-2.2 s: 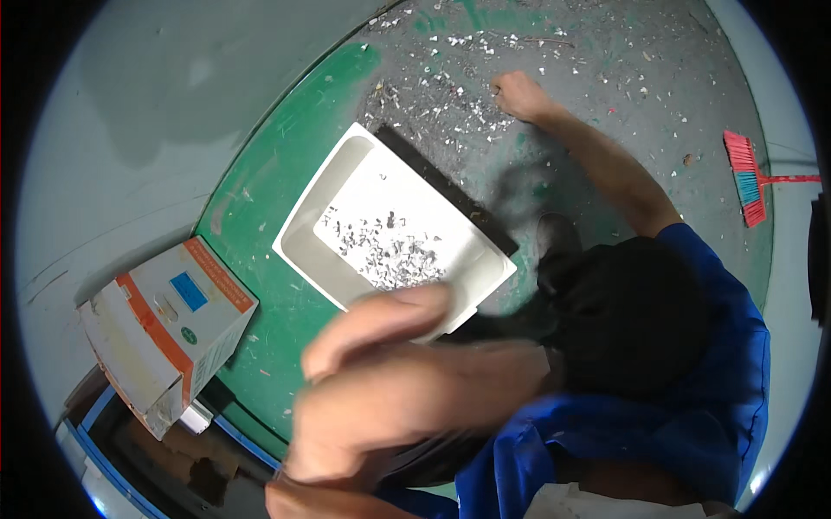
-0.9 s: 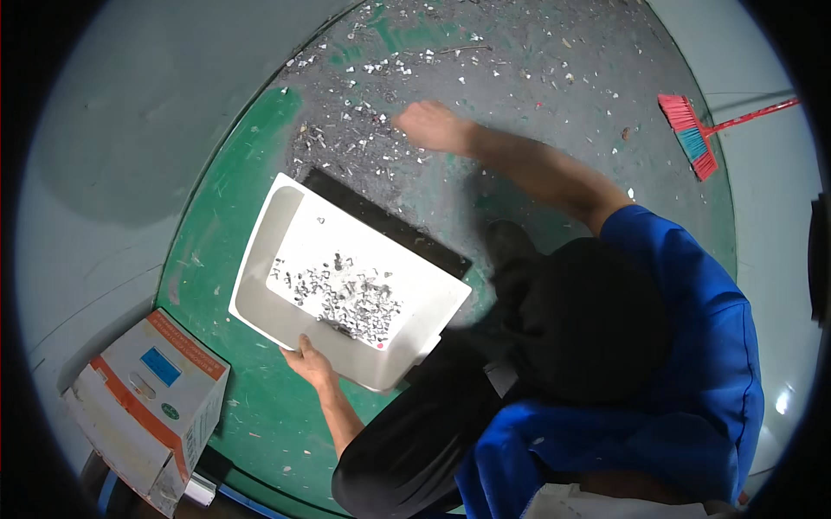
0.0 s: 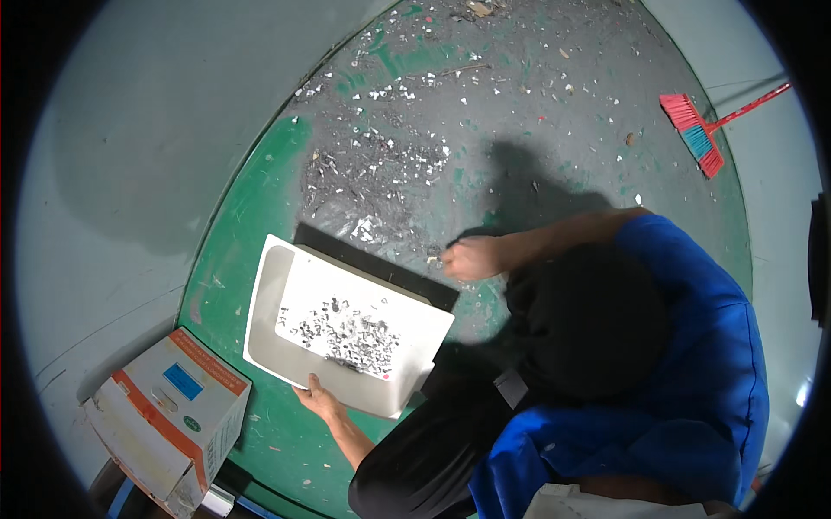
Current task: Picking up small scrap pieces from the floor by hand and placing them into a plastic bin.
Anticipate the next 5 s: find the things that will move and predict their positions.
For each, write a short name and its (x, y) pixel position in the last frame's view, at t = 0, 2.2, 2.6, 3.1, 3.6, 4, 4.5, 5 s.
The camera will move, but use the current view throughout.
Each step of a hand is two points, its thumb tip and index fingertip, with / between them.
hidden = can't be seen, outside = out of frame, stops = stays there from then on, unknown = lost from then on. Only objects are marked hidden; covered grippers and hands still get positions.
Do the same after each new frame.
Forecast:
white plastic bin: (345, 327) (360, 294) stops
left hand: (312, 370)/(297, 365) (316, 346)/(301, 339) stops
right hand: (460, 277)/(459, 271) (402, 193)/(397, 189) (408, 194)/(409, 188) (404, 219)/(392, 210) (408, 182)/(406, 179) (375, 223)/(364, 218) (381, 172)/(380, 167) (374, 178)/(373, 173)

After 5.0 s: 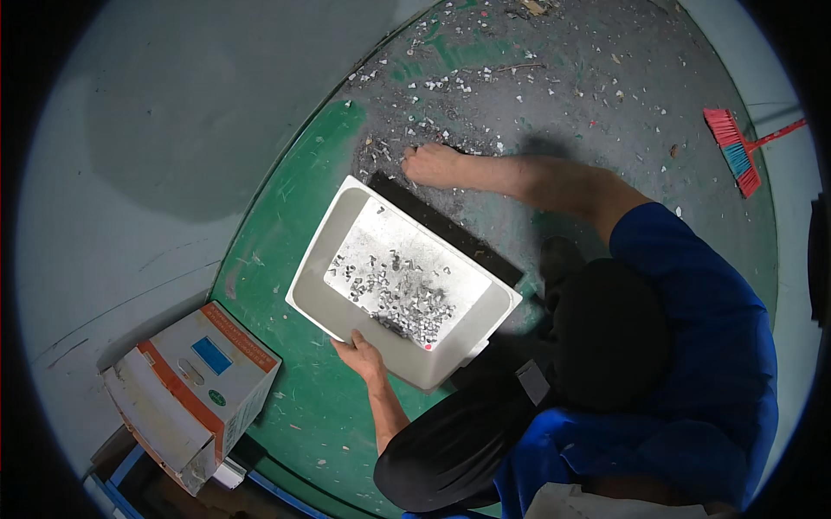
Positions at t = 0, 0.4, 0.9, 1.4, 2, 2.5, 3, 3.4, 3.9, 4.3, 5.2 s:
white plastic bin: (400, 283) (399, 282) (395, 290) (372, 308) stops
handful of small metal scraps: hidden hidden hidden hidden hidden hidden (449, 196) (462, 199) (463, 202) (460, 212) (474, 215)
left hand: (355, 331)/(338, 325) (354, 331)/(338, 324) (350, 339)/(336, 332) (337, 355)/(322, 351) (380, 167)/(371, 160) (391, 156)/(384, 155) (438, 194)/(437, 182) (449, 184)/(458, 176) (442, 191)/(455, 180) (441, 200)/(456, 194) (462, 197)/(468, 194)
right hand: (422, 170)/(422, 164) (450, 147)/(449, 143) (407, 220)/(398, 212) (414, 138)/(411, 133) (436, 125)/(432, 124) (480, 124)/(474, 122) (489, 129)/(484, 125) (485, 144)/(474, 140) (478, 174)/(468, 171) (484, 157)/(484, 155) (494, 181)/(489, 177)

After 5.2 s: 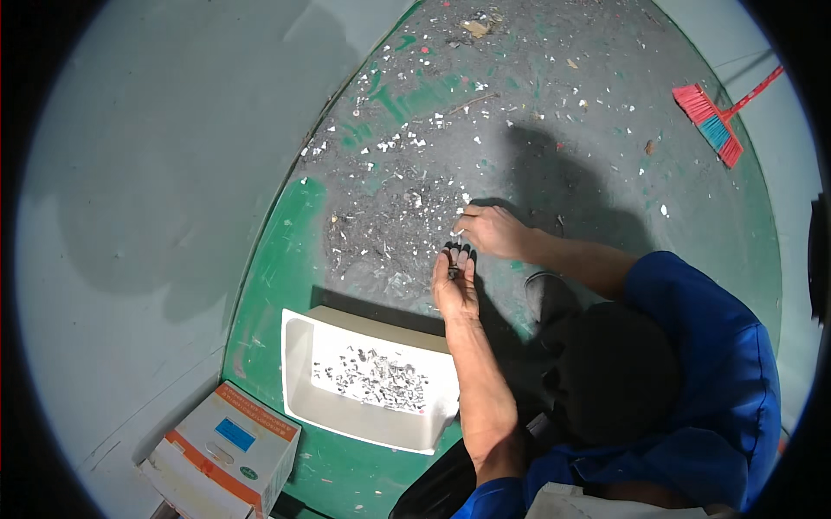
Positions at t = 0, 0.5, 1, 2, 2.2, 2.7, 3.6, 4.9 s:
handful of small metal scraps: (454, 270) (457, 274) (456, 276) (453, 278) (450, 275) (448, 277) (440, 277) (433, 278)
left hand: (439, 255)/(445, 248) (439, 257)/(450, 250) (440, 266)/(440, 251) (435, 262)/(446, 252) (426, 267)/(440, 267) (425, 268)/(439, 270) (418, 271)/(428, 267) (404, 275)/(419, 263)
right hand: (468, 233)/(463, 229) (467, 264)/(458, 256) (478, 200)/(474, 198) (462, 254)/(446, 244) (437, 201)/(428, 197) (444, 196)/(437, 189) (433, 193)/(429, 190) (426, 210)/(420, 209)

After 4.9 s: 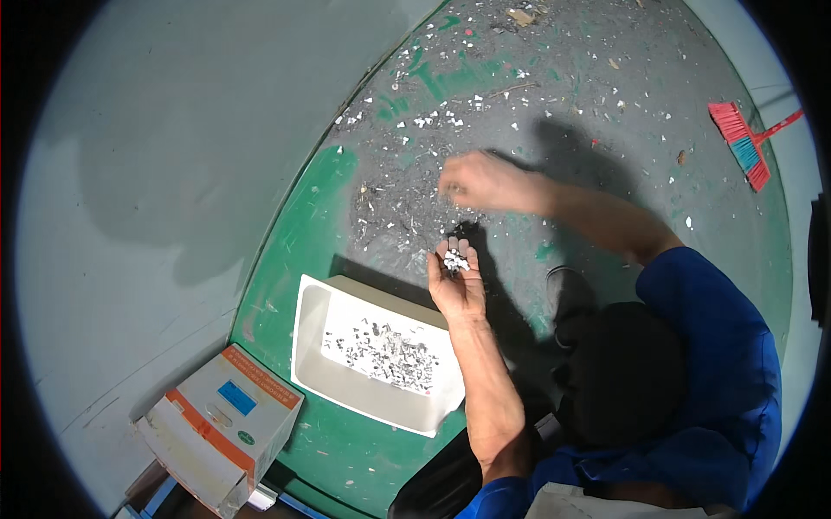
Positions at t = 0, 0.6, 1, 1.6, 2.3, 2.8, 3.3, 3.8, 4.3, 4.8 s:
handful of small metal scraps: (454, 261) (382, 367) hidden hidden hidden hidden hidden hidden hidden hidden
handful of small metal scraps: hidden hidden hidden hidden hidden hidden hidden (422, 248) (449, 270) (446, 276)
left hand: (426, 255)/(442, 245) (353, 369)/(369, 357) (362, 264)/(358, 266) (372, 209)/(367, 213) (365, 226)/(356, 224) (362, 239)/(353, 239) (364, 237)/(362, 238) (420, 244)/(415, 230) (426, 263)/(438, 267) (424, 270)/(437, 272)
right hand: (455, 193)/(449, 191) (402, 185)/(397, 183) (397, 186)/(400, 184) (490, 191)/(483, 187) (384, 194)/(381, 189) (412, 186)/(405, 184) (421, 229)/(418, 222) (441, 203)/(439, 198) (432, 232)/(424, 228) (419, 233)/(418, 225)

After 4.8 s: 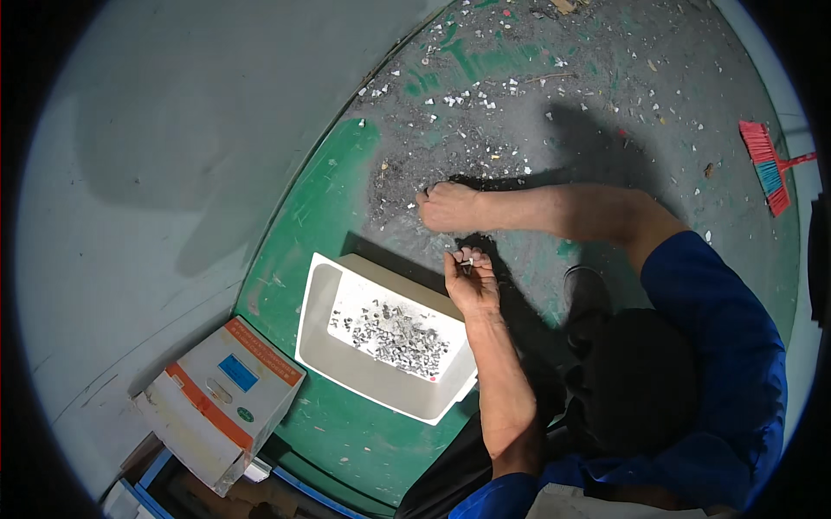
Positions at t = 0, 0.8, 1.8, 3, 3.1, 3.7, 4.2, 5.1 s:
handful of small metal scraps: (466, 262) (467, 250) (471, 264) (459, 246) (462, 243) (474, 252) (463, 248) (478, 272)
left hand: (443, 253)/(457, 257) (448, 234)/(454, 230) (460, 255)/(459, 248) (444, 231)/(451, 228) (445, 231)/(452, 228) (458, 244)/(464, 240) (442, 240)/(454, 222) (449, 252)/(467, 265)
right hand: (441, 214)/(441, 206) (464, 233)/(461, 226) (424, 180)/(416, 178) (463, 200)/(457, 196) (460, 188)/(455, 184) (456, 176)/(452, 173) (472, 201)/(466, 192) (471, 129)/(471, 129)

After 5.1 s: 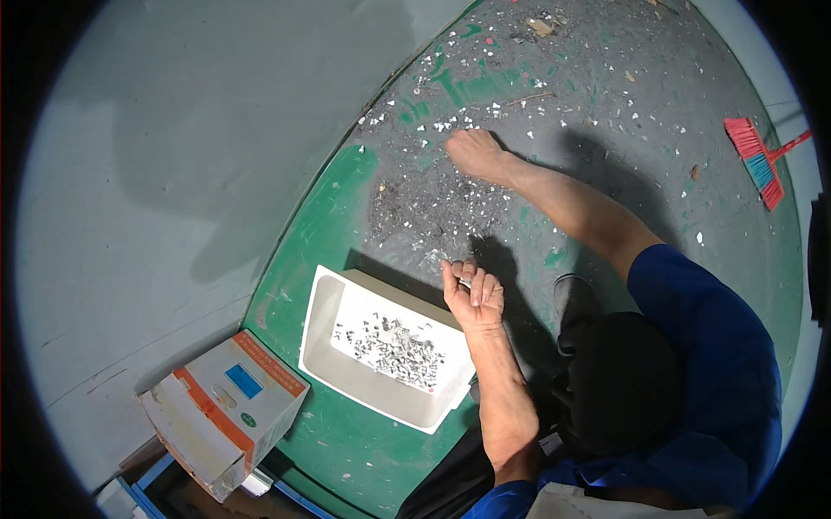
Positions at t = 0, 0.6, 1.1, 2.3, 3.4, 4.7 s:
handful of small metal scraps: (466, 282) (467, 282) (465, 279) (397, 326) (400, 325) (459, 271)
left hand: (439, 264)/(455, 275) (441, 265)/(457, 276) (440, 263)/(453, 268) (366, 323)/(386, 322) (372, 322)/(385, 317) (442, 257)/(446, 255)
right hand: (460, 152)/(461, 152) (455, 162)/(444, 159) (463, 167)/(457, 163) (478, 247)/(464, 227) (491, 237)/(488, 233) (474, 245)/(470, 237)

